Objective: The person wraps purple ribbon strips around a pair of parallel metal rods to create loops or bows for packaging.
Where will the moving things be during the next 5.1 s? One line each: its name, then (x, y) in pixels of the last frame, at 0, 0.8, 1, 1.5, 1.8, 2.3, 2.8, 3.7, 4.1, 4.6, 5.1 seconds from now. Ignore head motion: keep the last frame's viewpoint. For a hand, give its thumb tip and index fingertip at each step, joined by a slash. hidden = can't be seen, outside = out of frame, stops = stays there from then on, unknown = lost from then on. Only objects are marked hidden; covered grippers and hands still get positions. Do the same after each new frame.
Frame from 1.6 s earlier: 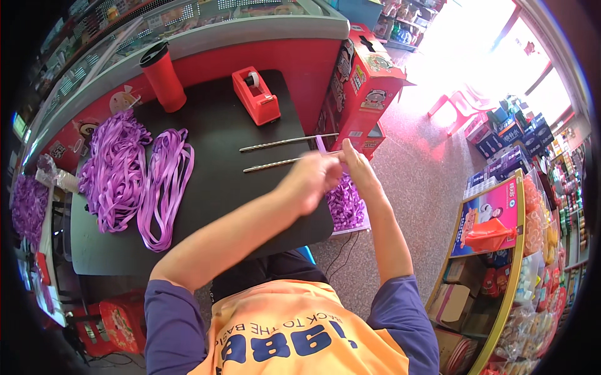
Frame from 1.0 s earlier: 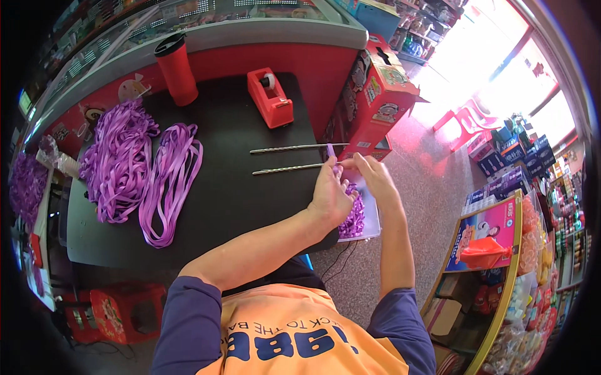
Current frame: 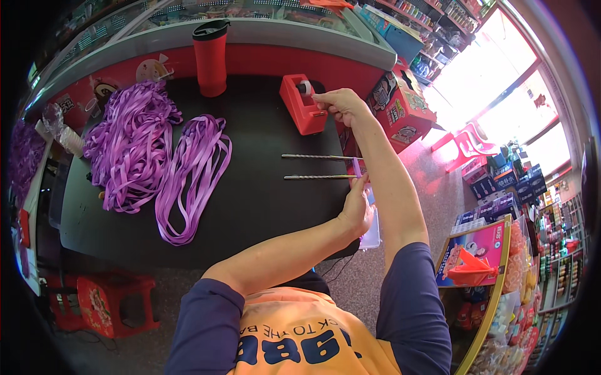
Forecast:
piece of clear tape: (313, 97) (321, 110) (322, 121) (378, 179) (377, 181) (376, 189) (366, 165) (354, 168) (352, 170) hidden hidden
left hand: (365, 173)/(374, 170) (363, 173)/(372, 169) (363, 174)/(372, 170) (374, 182)/(366, 174) (378, 185)/(366, 174) (377, 188)/(365, 176) (379, 188)/(361, 173) (381, 191)/(365, 178) (380, 190)/(365, 175) (377, 197)/(364, 177) (375, 198)/(362, 177)
right hand: (314, 95)/(318, 103) (323, 118)/(325, 124) (326, 119)/(327, 128) (384, 167)/(378, 184) (383, 171)/(376, 187) (383, 190)/(379, 188) (376, 163)/(373, 164) (357, 167)/(360, 167) (354, 168)/(363, 163) (350, 175)/(343, 169) (351, 169)/(343, 167)

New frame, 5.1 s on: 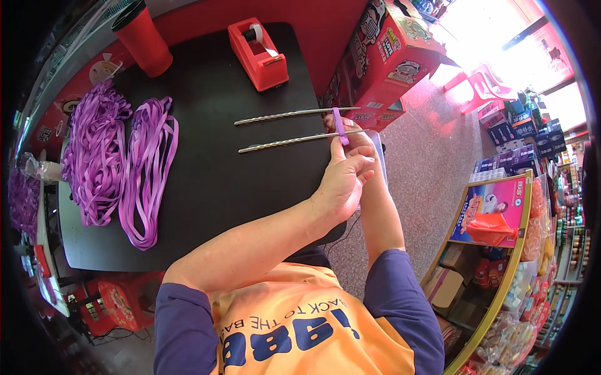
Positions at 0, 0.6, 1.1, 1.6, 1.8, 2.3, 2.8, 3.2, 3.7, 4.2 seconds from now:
left hand: (371, 161)/(354, 133) (369, 160)/(356, 134) (369, 164)/(356, 132) (369, 162)/(358, 134) (370, 162)/(357, 134) (373, 167)/(357, 131) (376, 170)/(356, 128) (374, 171)/(358, 132) (377, 181)/(380, 155) (324, 159)/(321, 113)
right hand: (340, 123)/(330, 120) (358, 112)/(349, 115) (365, 109)/(356, 123) (339, 125)/(331, 124) (335, 125)/(326, 124) (355, 113)/(361, 114) (346, 122)/(355, 119) (357, 114)/(360, 116) (358, 99)/(359, 104) (331, 110)/(331, 115)

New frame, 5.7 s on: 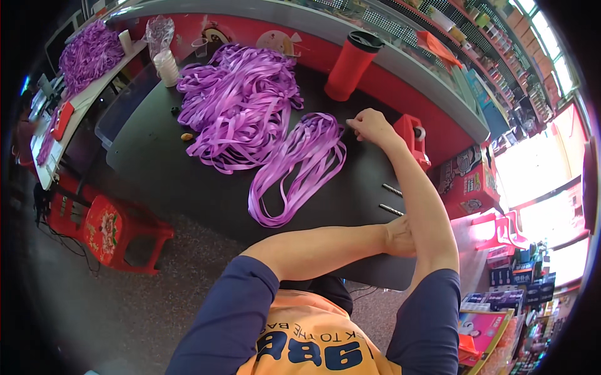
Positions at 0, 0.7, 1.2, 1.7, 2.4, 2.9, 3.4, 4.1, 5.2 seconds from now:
purple ribbon strip: hidden hidden (381, 356) (444, 225) (421, 215) (416, 216) (402, 218) (395, 228) (396, 245)
left hand: (422, 247)/(435, 241) (429, 253)/(438, 249) (418, 239)/(414, 233) (433, 202)/(430, 199) (428, 208)/(425, 205) (426, 209)/(422, 205) (426, 208)/(423, 205) (426, 207)/(421, 204) (424, 205)/(420, 200)
right hand: (350, 127)/(353, 131) (296, 114)/(299, 111) (446, 343)/(441, 340) (452, 218)/(450, 216) (417, 218)/(417, 214) (418, 214)/(418, 206) (387, 229)/(387, 226) (373, 237)/(375, 236) (365, 295)/(366, 291)

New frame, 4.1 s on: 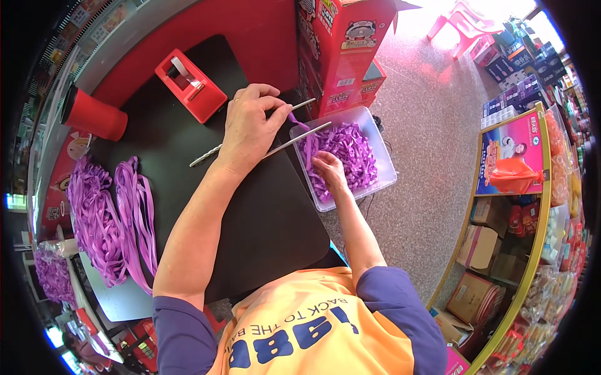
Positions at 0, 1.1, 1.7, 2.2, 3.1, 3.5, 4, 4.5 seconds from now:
purple ribbon strip: (308, 142) (314, 171) (350, 197) (271, 54) (318, 156) (309, 139) (303, 110) (303, 126)
left hand: (288, 108)/(283, 108) (287, 107)/(281, 104) (289, 102)/(284, 103) (285, 121)/(286, 114) (284, 117)/(288, 109) (283, 116)/(285, 109) (288, 118)/(286, 112) (284, 116)/(284, 102)
right hand: (312, 159)/(315, 154) (342, 234)/(341, 229) (407, 302)/(402, 280) outside (370, 200)/(347, 206) (419, 143)/(348, 156) (297, 65)/(286, 87) (336, 125)/(316, 139)

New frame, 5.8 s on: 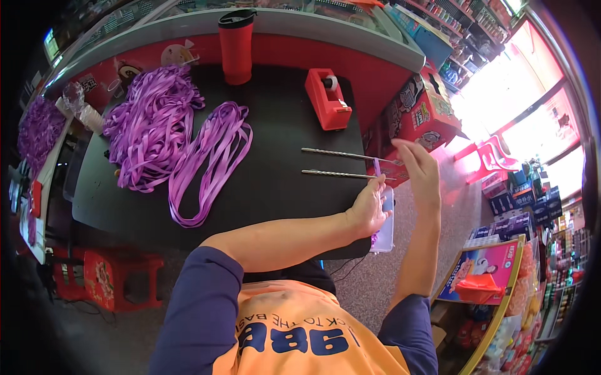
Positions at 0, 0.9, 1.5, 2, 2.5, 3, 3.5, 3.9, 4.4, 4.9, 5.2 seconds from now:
piece of clear tape: hidden (343, 94) (346, 101) (349, 114) (352, 123) (397, 187) (400, 192) (418, 194) (378, 168) stops
left hand: (382, 172)/(382, 178) (388, 176)/(394, 178) (389, 175)/(394, 178) (387, 177)/(396, 179) (391, 180)/(392, 182) (399, 191)/(387, 177) (399, 196)/(387, 179) stops
right hand: (406, 148)/(397, 143) (346, 92)/(348, 99) (355, 104)/(353, 112) (351, 115)/(353, 120) (359, 119)/(357, 131) (402, 177)/(398, 191) (406, 195)/(405, 190) (418, 195)/(417, 196) (380, 170)/(383, 173) stops

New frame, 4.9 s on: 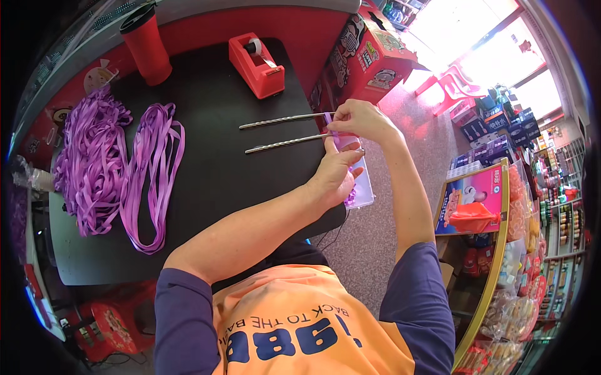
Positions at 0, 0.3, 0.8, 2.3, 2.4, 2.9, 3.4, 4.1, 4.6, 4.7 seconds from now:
left hand: (363, 151)/(344, 132) (361, 152)/(341, 130) (358, 154)/(342, 134) (353, 161)/(340, 133) (353, 162)/(340, 133) (350, 154)/(346, 132) (348, 153)/(346, 132) (357, 158)/(342, 131) stops
right hand: (332, 128)/(339, 124) (335, 124)/(340, 122) (328, 127)/(316, 128) (346, 120)/(340, 126) (349, 119)/(342, 126) (339, 122)/(333, 125) (317, 126)/(314, 129) (330, 120)/(325, 116) (325, 125)/(325, 123) (328, 124)/(327, 123)

